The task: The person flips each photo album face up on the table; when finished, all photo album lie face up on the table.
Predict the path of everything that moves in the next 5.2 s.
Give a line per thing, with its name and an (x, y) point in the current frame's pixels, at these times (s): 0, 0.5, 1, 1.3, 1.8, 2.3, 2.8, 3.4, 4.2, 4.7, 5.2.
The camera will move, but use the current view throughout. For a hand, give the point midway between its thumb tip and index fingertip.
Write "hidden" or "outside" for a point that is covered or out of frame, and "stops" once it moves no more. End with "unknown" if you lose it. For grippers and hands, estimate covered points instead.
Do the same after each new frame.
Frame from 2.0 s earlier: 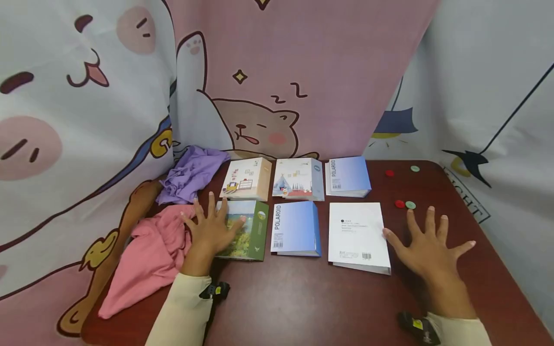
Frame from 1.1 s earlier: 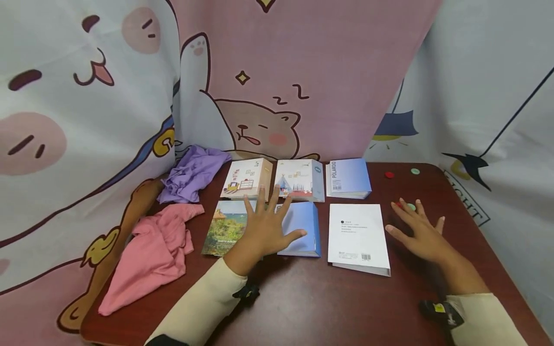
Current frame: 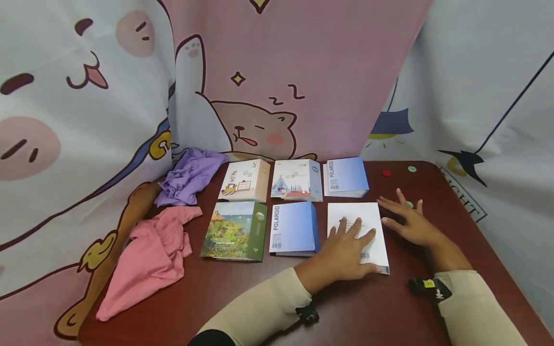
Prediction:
white photo album with black text: (357, 235) (357, 235) (357, 235) (361, 233) (369, 227) (374, 225) (370, 225) (361, 226) (360, 232) stops
left hand: (386, 249) (392, 254) (391, 252) (390, 245) (388, 236) (387, 235) (377, 233) (366, 229) (361, 237) (357, 232) (328, 226)
right hand: (387, 211) (387, 213) (386, 213) (388, 208) (388, 202) (392, 197) (380, 205) (375, 220) (369, 228) (364, 221) (341, 211)

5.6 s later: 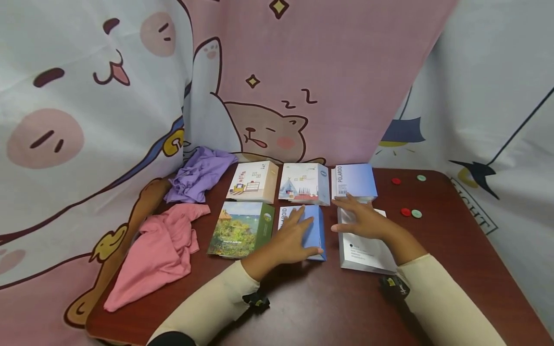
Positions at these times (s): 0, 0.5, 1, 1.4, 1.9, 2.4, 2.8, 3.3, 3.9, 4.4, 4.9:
blue Polaroid photo album: (301, 232) (301, 232) (301, 232) (303, 230) (311, 225) (314, 222) (308, 220) (304, 226) (308, 230) stops
left hand: (325, 234) (326, 239) (327, 240) (327, 237) (322, 227) (316, 219) (311, 218) (303, 224) (300, 232) (301, 234) (291, 233)
right hand: (337, 215) (330, 217) (324, 217) (326, 217) (328, 215) (327, 209) (322, 211) (318, 220) (317, 226) (315, 227) (309, 223)

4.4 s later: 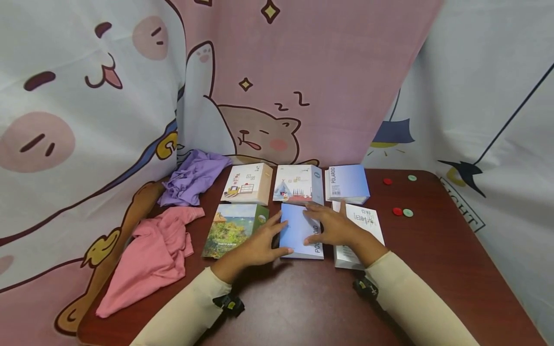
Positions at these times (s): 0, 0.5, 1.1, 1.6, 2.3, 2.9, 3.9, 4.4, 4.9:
green landscape photo album: (236, 232) (236, 232) (236, 232) (236, 232) (238, 233) (239, 232) (247, 224) (243, 222) (236, 226)
left hand: (295, 235) (285, 233) (270, 238) (263, 242) (263, 244) (262, 243) (253, 231) (244, 224) (230, 221)
right hand: (309, 228) (303, 224) (280, 219) (270, 218) (266, 222) (266, 223) (264, 212) (252, 208) (242, 222)

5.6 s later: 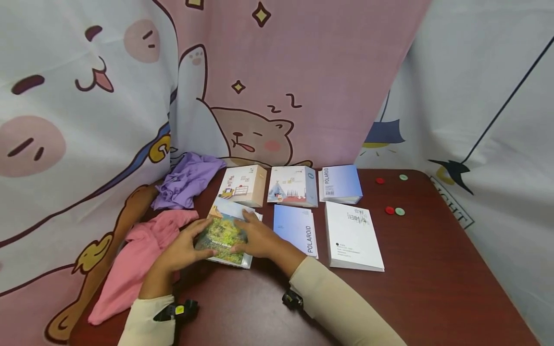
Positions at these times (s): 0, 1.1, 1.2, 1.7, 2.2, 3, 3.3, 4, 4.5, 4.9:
cream illustrated album with peach spine: (242, 185) (242, 185) (242, 185) (242, 185) (243, 185) (242, 185) (243, 185) (246, 178) stops
left hand: (221, 234) (232, 217) (236, 212) (248, 196) (256, 192) (262, 195) (262, 195) (257, 184) (251, 174) (248, 173)
right hand: (237, 234) (249, 221) (252, 217) (264, 195) (268, 194) (272, 196) (273, 197) (263, 192) (259, 182) (253, 188)

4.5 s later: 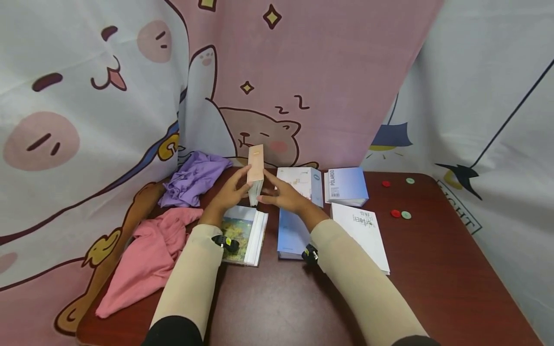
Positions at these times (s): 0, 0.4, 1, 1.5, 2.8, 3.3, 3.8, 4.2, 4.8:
cream illustrated album with peach spine: (255, 173) (252, 175) (248, 178) (248, 183) stops
white tent-illustrated album with pale blue spine: (299, 185) (299, 185) (299, 185) (299, 185) (298, 187) (299, 186) (299, 184) (301, 179) (303, 172)
left hand: (258, 174) (255, 173) (242, 174) (242, 181) (290, 186) (302, 190) (301, 193) (306, 190) (308, 174)
right hand: (265, 182) (259, 188) (269, 188) (279, 185) (312, 186) (311, 191) (316, 188) (322, 177) (316, 168)

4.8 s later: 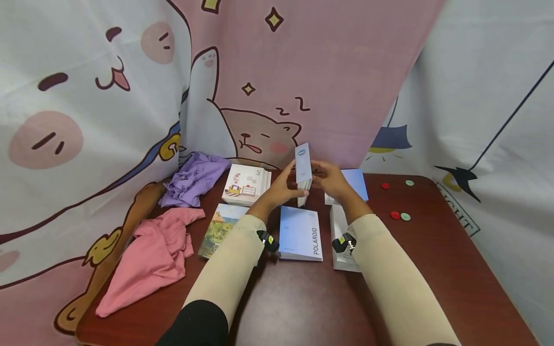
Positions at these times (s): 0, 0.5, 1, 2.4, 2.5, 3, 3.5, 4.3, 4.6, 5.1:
white tent-illustrated album with pale blue spine: (303, 173) (298, 177) (296, 180) (296, 187) stops
left hand: (308, 175) (302, 174) (292, 178) (301, 180) (306, 180) (328, 186) (345, 192) (354, 197) (356, 195) (358, 187)
right hand: (317, 169) (308, 181) (310, 191) (333, 179) (339, 178) (357, 182) (363, 187) (368, 189) (371, 182) (372, 176)

